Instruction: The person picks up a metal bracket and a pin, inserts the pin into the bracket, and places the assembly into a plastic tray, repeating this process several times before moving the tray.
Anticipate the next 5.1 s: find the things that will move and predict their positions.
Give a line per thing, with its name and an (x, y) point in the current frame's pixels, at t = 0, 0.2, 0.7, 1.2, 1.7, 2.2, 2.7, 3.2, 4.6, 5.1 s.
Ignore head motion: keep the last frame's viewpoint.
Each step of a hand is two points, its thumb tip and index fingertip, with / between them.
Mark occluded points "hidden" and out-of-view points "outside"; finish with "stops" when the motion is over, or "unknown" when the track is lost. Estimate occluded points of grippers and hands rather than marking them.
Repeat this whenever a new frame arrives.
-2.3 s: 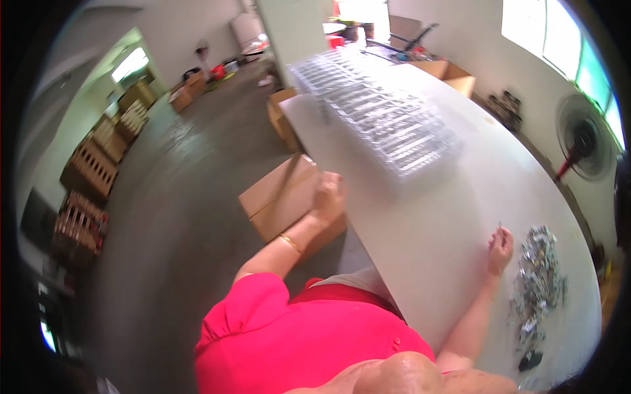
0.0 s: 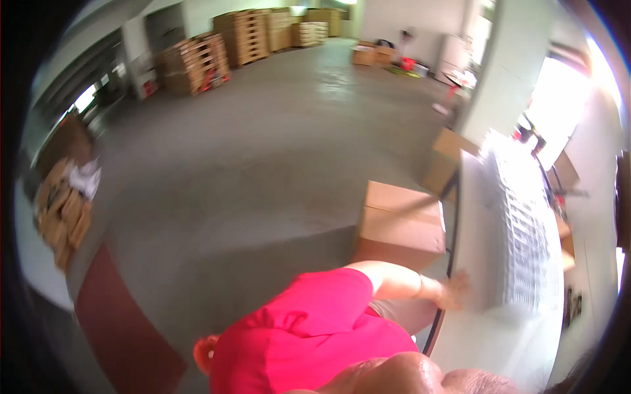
metal bracket: hidden hidden hidden outside outside (519, 385) (508, 378) (502, 385) (508, 368) (503, 373)
thin metal pin: hidden hidden (505, 380) (505, 378) (505, 379) (508, 386) (511, 393) outside (508, 375) (507, 373)
left hand: (459, 307)/(468, 287) (455, 306)/(465, 286) (476, 368)/(484, 366) outside outside (517, 377)/(517, 374) (506, 371)/(505, 369) (515, 364)/(504, 373) (509, 366)/(509, 366) (503, 370)/(505, 370)

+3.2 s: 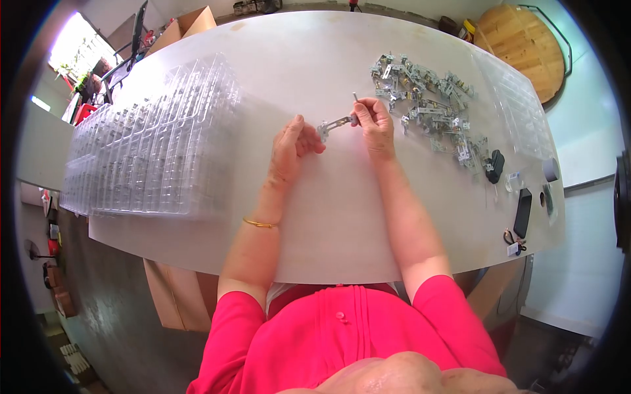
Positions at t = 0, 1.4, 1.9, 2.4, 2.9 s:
metal bracket: (336, 124) (305, 122) (315, 127) (306, 121) (305, 121)
thin metal pin: (355, 98) (318, 119) (314, 121) (329, 111) (319, 121)
left hand: (296, 117)/(313, 130) (301, 125)/(302, 121) (309, 131)/(309, 125) (299, 124)/(303, 122) (297, 123)/(300, 121)
right hand: (356, 106)/(356, 104) (325, 125)/(328, 123) (326, 128)/(322, 126) (331, 117)/(331, 119) (323, 126)/(326, 126)

